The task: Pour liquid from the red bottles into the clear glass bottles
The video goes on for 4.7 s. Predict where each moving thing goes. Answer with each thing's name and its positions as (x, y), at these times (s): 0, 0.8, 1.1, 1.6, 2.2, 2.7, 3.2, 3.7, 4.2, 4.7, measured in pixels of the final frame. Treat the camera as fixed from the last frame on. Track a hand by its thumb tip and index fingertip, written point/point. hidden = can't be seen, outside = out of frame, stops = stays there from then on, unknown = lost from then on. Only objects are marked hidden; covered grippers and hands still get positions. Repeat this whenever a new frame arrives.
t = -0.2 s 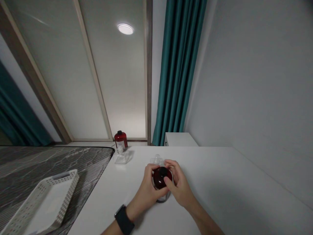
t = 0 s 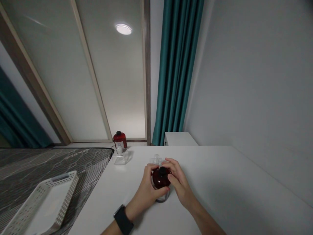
small black bottle cap: (163, 171) (163, 170) (162, 170) (162, 171) (162, 171) (165, 167) (169, 165) (167, 164) (179, 166) hidden
left hand: (165, 187)/(160, 168) (165, 188)/(161, 168) (164, 188)/(161, 169) (164, 188)/(161, 168) (164, 187)/(161, 168) (164, 188)/(161, 167) (164, 187)/(160, 168) (164, 187)/(161, 168) (162, 186)/(159, 168) (159, 185)/(157, 168)
right hand: (167, 174)/(164, 162) (170, 174)/(167, 161) (166, 176)/(164, 164) (167, 175)/(162, 167) (162, 174)/(161, 166) (166, 170)/(168, 166) (170, 167)/(170, 163) (168, 168)/(168, 162) (176, 165)/(171, 163) (180, 165)/(176, 160)

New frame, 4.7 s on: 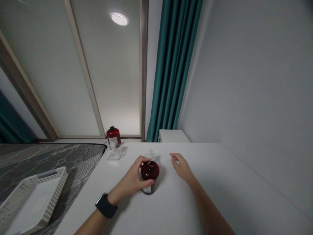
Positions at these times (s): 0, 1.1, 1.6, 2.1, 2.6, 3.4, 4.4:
red bottle with white label: (150, 176) (149, 175) (148, 176) (137, 171) (136, 162) (135, 158) (136, 159)
clear square glass bottle: (152, 159) (152, 159) (152, 159) (152, 162) (154, 167) (156, 168) (156, 178)
clear pump top with tube: (151, 153) (151, 153) (151, 153) (151, 153) (155, 155) (157, 157) (155, 168)
left hand: (152, 179)/(151, 162) (152, 179)/(151, 162) (150, 180)/(150, 163) (137, 173)/(138, 159) (139, 161)/(135, 151) (139, 155)/(132, 146) (156, 172)/(158, 170)
right hand: (172, 160)/(169, 156) (170, 164)/(169, 161) (173, 163)/(171, 157) (153, 170)/(155, 152) (157, 170)/(161, 151) (159, 173)/(162, 152) (161, 186)/(161, 159)

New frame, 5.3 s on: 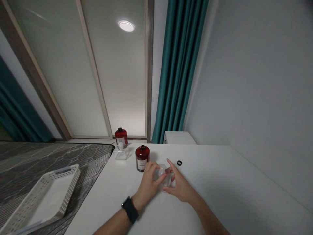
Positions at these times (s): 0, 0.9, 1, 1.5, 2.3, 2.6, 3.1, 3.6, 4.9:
red bottle with white label: (142, 159) (144, 153) stops
left hand: (163, 173)/(161, 171) (157, 173)/(157, 162) (157, 173)/(157, 162) (161, 174)/(162, 171) (163, 182)/(161, 169) (163, 183)/(161, 166) (163, 182)/(161, 165) (164, 181)/(161, 167) (162, 183)/(161, 169)
right hand: (164, 189)/(167, 160) (166, 185)/(169, 159) (166, 185)/(169, 159) (166, 186)/(168, 159) (171, 177)/(170, 158) (170, 177)/(170, 157) (166, 174)/(169, 158) (165, 173)/(171, 156) (164, 176)/(168, 158)

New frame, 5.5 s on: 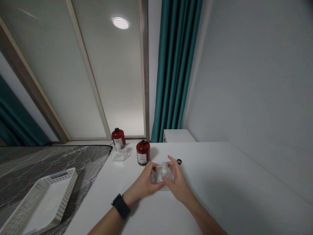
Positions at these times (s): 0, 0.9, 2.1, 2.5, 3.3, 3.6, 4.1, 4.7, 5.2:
clear pump top with tube: (164, 167) (167, 166) (178, 162) (180, 161) (179, 161) (181, 159) (189, 157) (186, 158) (185, 158)
right hand: (163, 176)/(168, 157) (165, 172)/(169, 155) (176, 164)/(181, 153) (179, 161)/(183, 152) (178, 160)/(182, 151) (180, 159)/(183, 150) (186, 158)/(193, 146) (186, 161)/(189, 149) (187, 163)/(189, 151)

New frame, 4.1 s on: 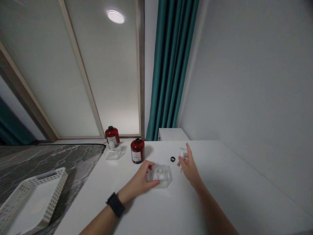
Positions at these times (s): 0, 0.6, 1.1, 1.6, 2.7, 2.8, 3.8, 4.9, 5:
clear square glass bottle: (159, 176) (160, 176) (159, 177) (159, 176) (159, 177) (158, 176) (151, 180) (143, 181) (144, 182)
left hand: (156, 181)/(155, 168) (156, 181)/(156, 168) (156, 181)/(156, 169) (156, 181)/(156, 168) (157, 182)/(156, 168) (157, 182)/(156, 168) (147, 189)/(146, 172) (139, 191)/(138, 172) (139, 191)/(138, 173)
right hand: (179, 156)/(187, 145) (179, 159)/(183, 147) (181, 161)/(182, 149) (180, 160)/(181, 150) (169, 166)/(167, 154) (165, 170)/(163, 157) (165, 166)/(160, 159) (136, 148)/(143, 134) (139, 148)/(145, 134)

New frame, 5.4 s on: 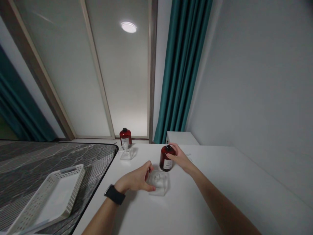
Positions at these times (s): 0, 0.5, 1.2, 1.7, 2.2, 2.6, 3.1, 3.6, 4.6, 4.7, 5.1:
red bottle with white label: (167, 159) (176, 165) (175, 165) (174, 166) (174, 166) (174, 166) (176, 167) (173, 167) (177, 169) (178, 170) (180, 176)
clear square glass bottle: (158, 183) (157, 174) (158, 172) (158, 172) (158, 173) (158, 172) (157, 173) (157, 173) (162, 173) (163, 174) (161, 172)
left hand: (154, 191)/(152, 174) (155, 179)/(152, 168) (156, 178)/(153, 167) (156, 178)/(153, 167) (155, 177)/(153, 166) (155, 178)/(153, 167) (154, 178)/(154, 167) (158, 180)/(154, 167) (165, 180)/(160, 164) (166, 181)/(160, 164) (164, 178)/(161, 159)
right hand: (166, 154)/(168, 144) (179, 161)/(177, 151) (172, 168)/(177, 152) (171, 169)/(176, 153) (170, 172)/(173, 158) (171, 171)/(173, 157) (173, 172)/(175, 153) (169, 172)/(173, 157) (173, 177)/(178, 154) (172, 176)/(178, 154) (175, 181)/(181, 159)

